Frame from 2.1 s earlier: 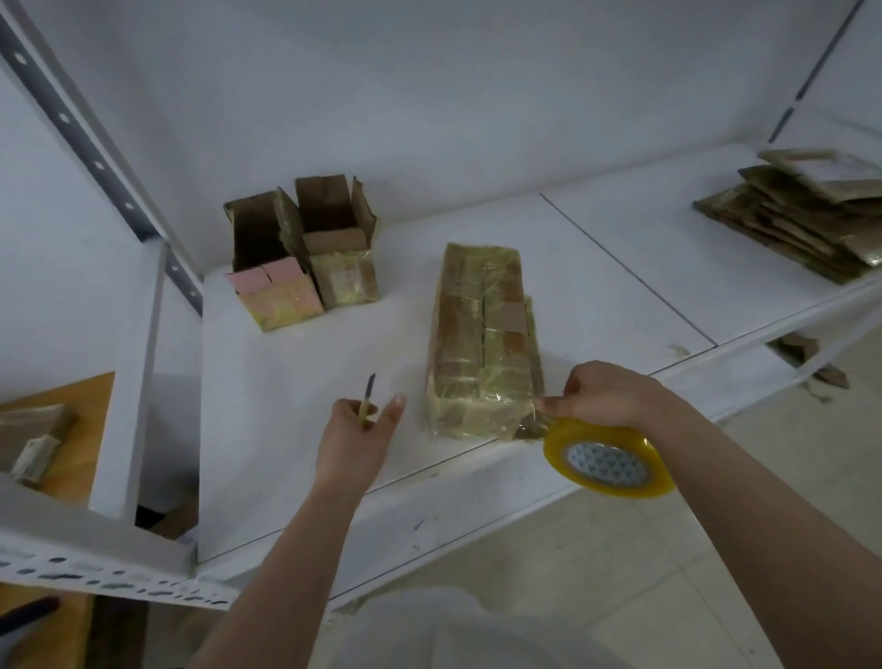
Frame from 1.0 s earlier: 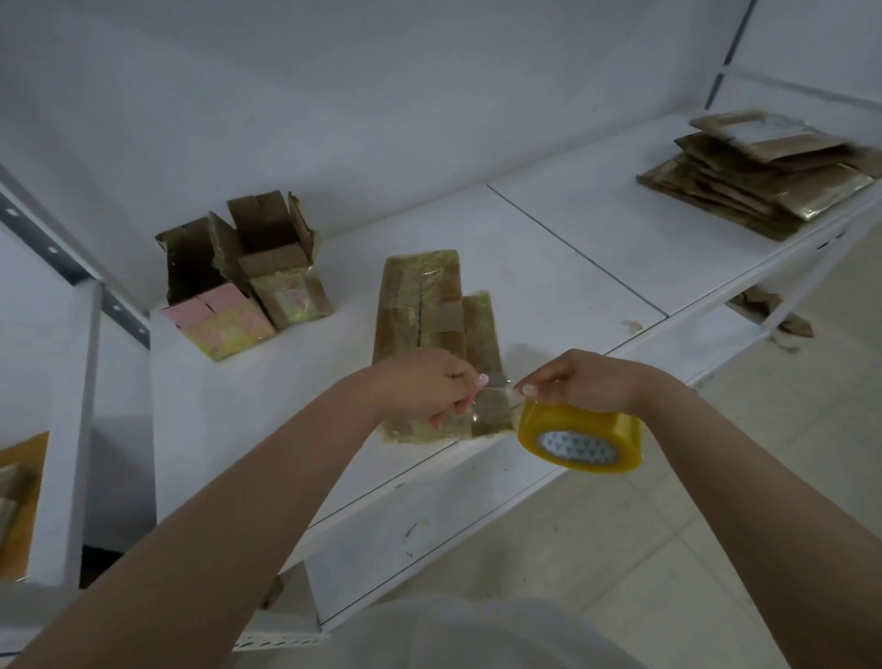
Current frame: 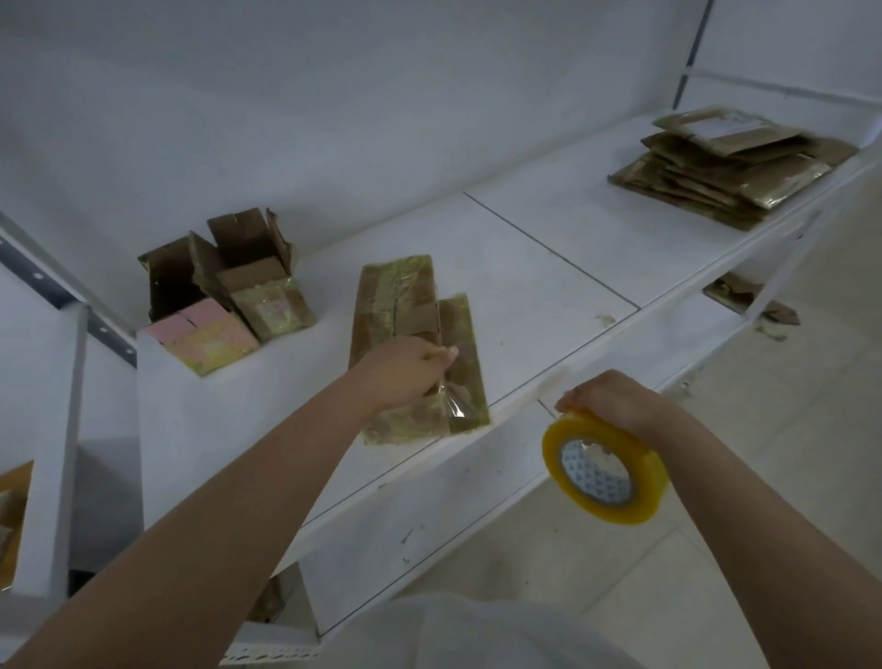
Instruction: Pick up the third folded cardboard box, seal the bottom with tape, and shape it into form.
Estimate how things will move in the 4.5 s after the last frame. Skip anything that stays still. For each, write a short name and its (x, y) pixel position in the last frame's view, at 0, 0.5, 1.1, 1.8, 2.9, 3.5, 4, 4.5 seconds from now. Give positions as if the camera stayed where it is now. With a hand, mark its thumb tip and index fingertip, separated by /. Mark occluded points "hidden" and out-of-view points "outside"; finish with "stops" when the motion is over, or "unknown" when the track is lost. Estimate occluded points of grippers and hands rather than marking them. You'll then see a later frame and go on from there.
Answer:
long taped cardboard box: (407, 342) (407, 342) (407, 342) (407, 342) (376, 350) (310, 279) (319, 301) (316, 316)
yellow tape roll: (604, 468) (570, 445) (551, 366) (509, 307) (443, 326) stops
yellow utility knife: (456, 367) (440, 350) (474, 301) (270, 354) (208, 452) stops
left hand: (458, 348)/(434, 384) (477, 371)/(435, 372) (528, 311)/(522, 327) (286, 348)/(292, 358) (375, 415)/(343, 371) (293, 267)/(259, 235) (262, 273)/(280, 239) (247, 251)/(306, 247)
right hand: (560, 399)/(561, 412) (524, 368)/(517, 377) (527, 286)/(505, 295) (524, 294)/(526, 282) (391, 403)/(416, 353) (348, 269)/(389, 224) (363, 265)/(401, 230) (339, 264)/(381, 234)

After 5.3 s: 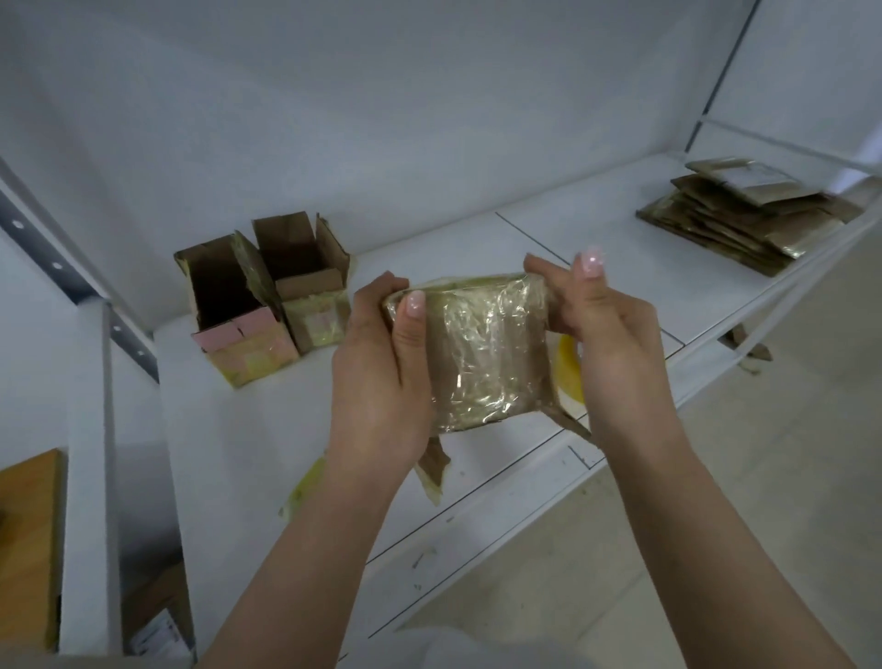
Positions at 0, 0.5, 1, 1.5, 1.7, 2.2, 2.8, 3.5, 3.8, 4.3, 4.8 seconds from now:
long taped cardboard box: (480, 352) (492, 366) (482, 360) (464, 362) (498, 365) (476, 381) (458, 381) (494, 340) (473, 384) (487, 394) (502, 340)
left hand: (401, 287)/(405, 284) (405, 294)/(430, 305) (423, 300)/(427, 283) (390, 311)/(408, 294) (435, 340)/(449, 307) (514, 375)/(455, 326) (472, 411)/(426, 300) (471, 329)/(446, 293) (443, 377)/(440, 366) (484, 444)/(443, 399) (479, 391)/(423, 325)
right hand: (581, 249)/(517, 286) (568, 273)/(513, 268) (545, 294)/(527, 272) (602, 282)/(544, 296) (570, 266)/(514, 308) (544, 334)/(520, 346) (536, 409)/(553, 321) (485, 358)/(549, 300) (496, 385)/(517, 364) (495, 440)/(509, 398) (532, 377)/(546, 329)

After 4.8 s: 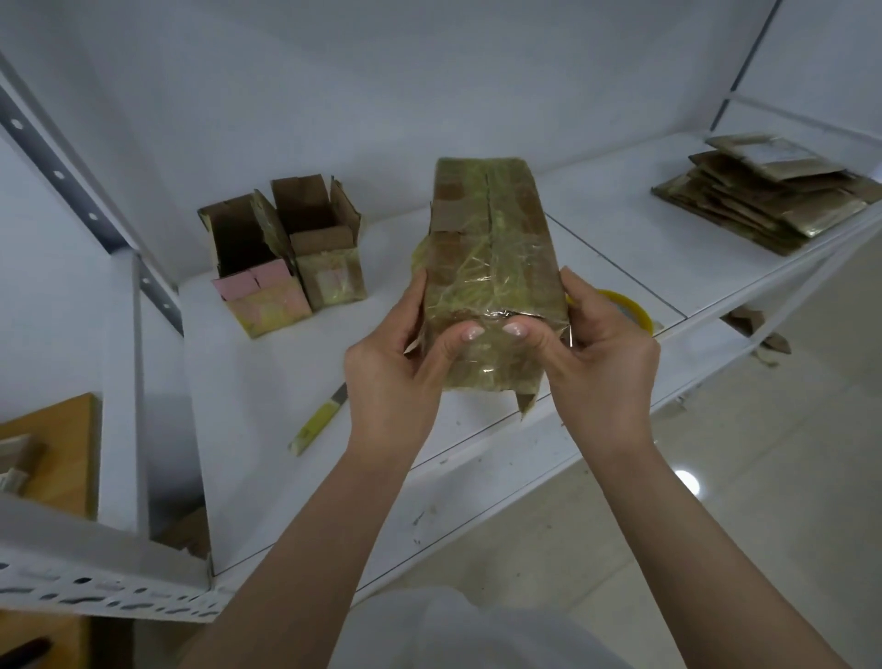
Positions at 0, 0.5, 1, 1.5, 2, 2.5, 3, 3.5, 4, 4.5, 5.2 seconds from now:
long taped cardboard box: (489, 276) (494, 295) (495, 303) (480, 304) (487, 309) (486, 327) (429, 271) (505, 352) (497, 356) (483, 316) (471, 313)
left hand: (467, 323)/(419, 262) (412, 264)/(434, 215) (429, 265)/(437, 233) (400, 261)/(419, 236) (410, 267)/(425, 239) (415, 281)/(433, 267) (345, 169)/(372, 192) (472, 301)/(417, 181) (388, 211)/(339, 200) (403, 339)/(398, 362) (421, 332)/(394, 355)
right hand: (512, 306)/(532, 270) (559, 271)/(547, 305) (536, 276)/(527, 283) (617, 254)/(559, 233) (573, 275)/(560, 222) (553, 278)/(528, 260) (476, 380)/(507, 288) (551, 314)/(554, 307) (546, 315)/(553, 305) (506, 333)/(557, 294) (532, 337)/(518, 333)

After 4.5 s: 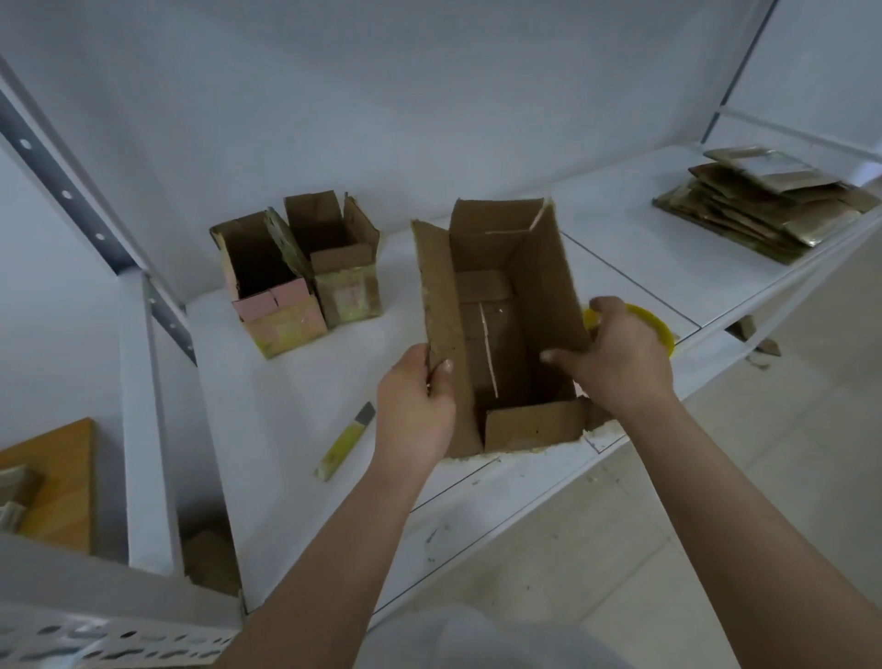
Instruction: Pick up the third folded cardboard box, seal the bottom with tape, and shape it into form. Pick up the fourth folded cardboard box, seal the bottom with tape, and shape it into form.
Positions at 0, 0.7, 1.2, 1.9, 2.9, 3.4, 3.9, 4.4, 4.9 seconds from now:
long taped cardboard box: (503, 331) (488, 327) (417, 230) (397, 239) stops
left hand: (438, 359)/(434, 383) (452, 351)/(427, 375) (396, 229)/(380, 240) (387, 235)/(356, 199) (554, 250)/(533, 227) (791, 265)/(765, 243) outside (863, 194)/(834, 186) (819, 166)/(790, 163)
right hand: (540, 351)/(589, 310) (562, 353)/(546, 349) (485, 239)/(479, 238) (430, 207)/(445, 236) (601, 249)/(621, 227) (836, 272)/(855, 248) outside outside (848, 165)/(843, 160)

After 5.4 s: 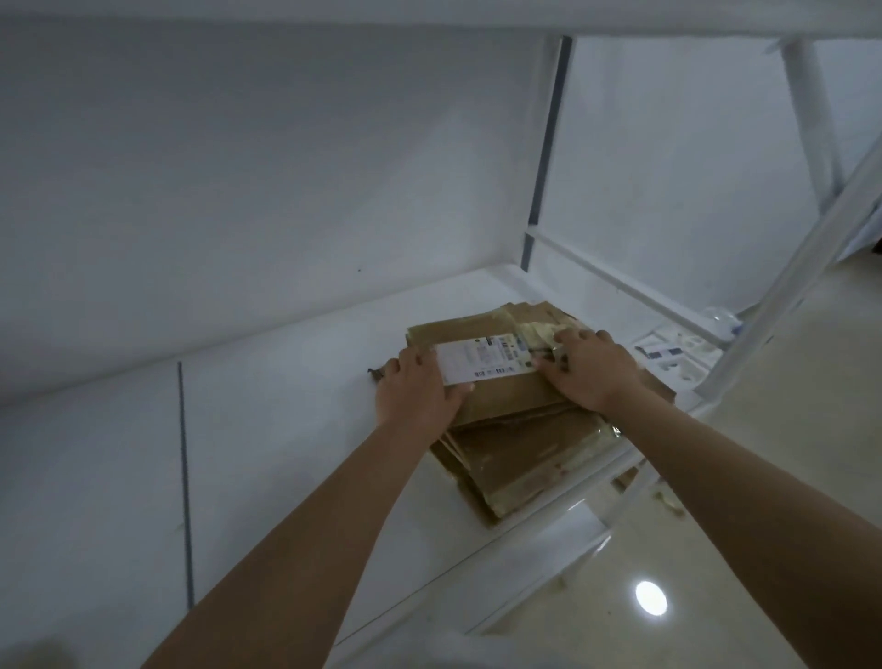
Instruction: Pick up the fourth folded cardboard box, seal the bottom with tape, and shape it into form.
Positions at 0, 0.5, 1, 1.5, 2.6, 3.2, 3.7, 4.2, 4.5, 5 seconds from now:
cardboard box with white shipping label: (493, 366) (495, 350) (483, 314) (365, 453) hidden outside outside outside outside outside
left hand: (468, 378)/(428, 350) (472, 366)/(428, 336) (437, 316)/(393, 278) (281, 463)/(243, 381) unknown
right hand: (534, 355)/(559, 339) (537, 330)/(575, 314) (536, 314)/(588, 305) (382, 511)/(498, 447) unknown

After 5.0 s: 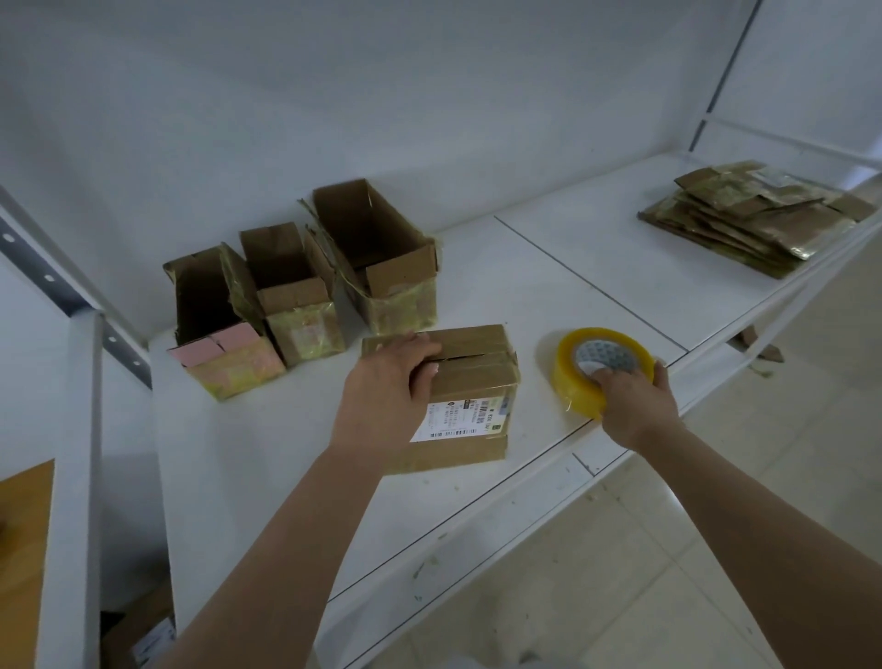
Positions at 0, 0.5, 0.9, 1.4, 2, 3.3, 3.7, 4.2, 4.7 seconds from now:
yellow tape roll: (602, 371) (515, 309) (462, 342) (479, 316) (478, 314) (461, 323) (445, 315) (566, 312) (575, 390)
left hand: (428, 363)/(438, 345) (438, 322)/(434, 289) (386, 306)/(411, 283) (362, 303)/(391, 292) (330, 314)/(354, 299) (355, 371)/(370, 362) (456, 400)/(404, 319) (450, 404)/(402, 328) (445, 400)/(405, 325)
right hand: (607, 403)/(589, 363) (484, 290)/(492, 303) (399, 326)/(452, 338) (438, 283)/(443, 293) (457, 253)/(452, 281) (387, 257)/(415, 289) (433, 256)/(436, 300) (501, 249)/(529, 281) (512, 345)/(547, 366)

